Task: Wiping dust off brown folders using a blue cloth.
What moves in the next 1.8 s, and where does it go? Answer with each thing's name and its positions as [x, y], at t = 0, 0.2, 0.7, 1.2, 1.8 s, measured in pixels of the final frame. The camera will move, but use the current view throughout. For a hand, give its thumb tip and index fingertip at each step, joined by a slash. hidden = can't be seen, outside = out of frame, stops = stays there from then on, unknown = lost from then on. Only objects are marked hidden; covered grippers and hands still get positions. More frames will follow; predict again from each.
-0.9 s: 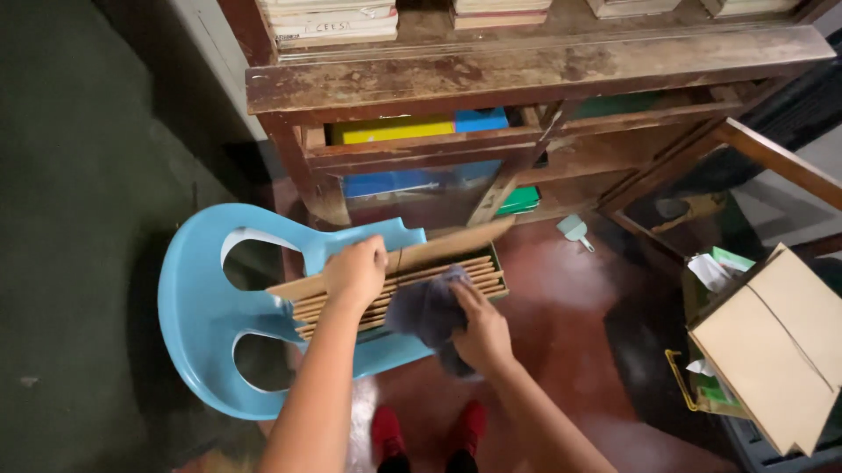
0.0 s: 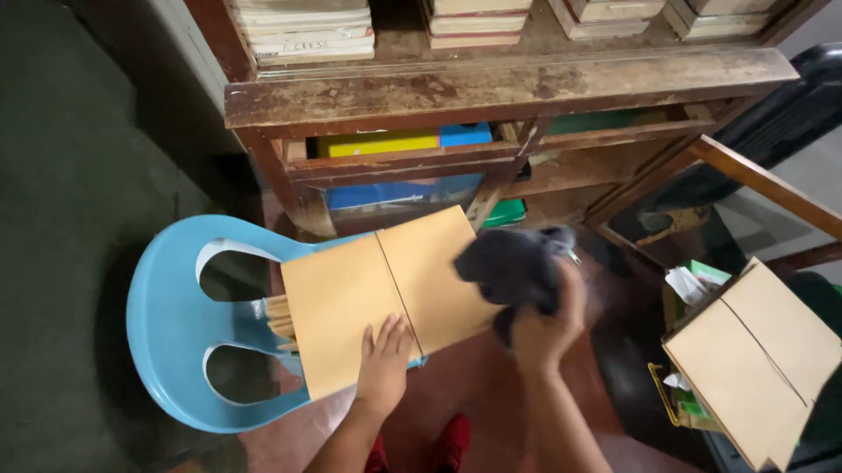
brown folder with elastic cord: [392, 300] [396, 297] [423, 295] stops
dark blue cloth: [513, 271] [413, 281] [449, 261] [497, 249] [465, 272]
left hand: [394, 360]/[406, 326] [397, 361]/[395, 334] [356, 339]/[318, 312] [351, 342]/[315, 305] [352, 335]/[318, 299]
right hand: [528, 304]/[546, 263] [431, 309]/[428, 263] [415, 289]/[427, 241] [466, 262]/[466, 241] [447, 296]/[454, 277]

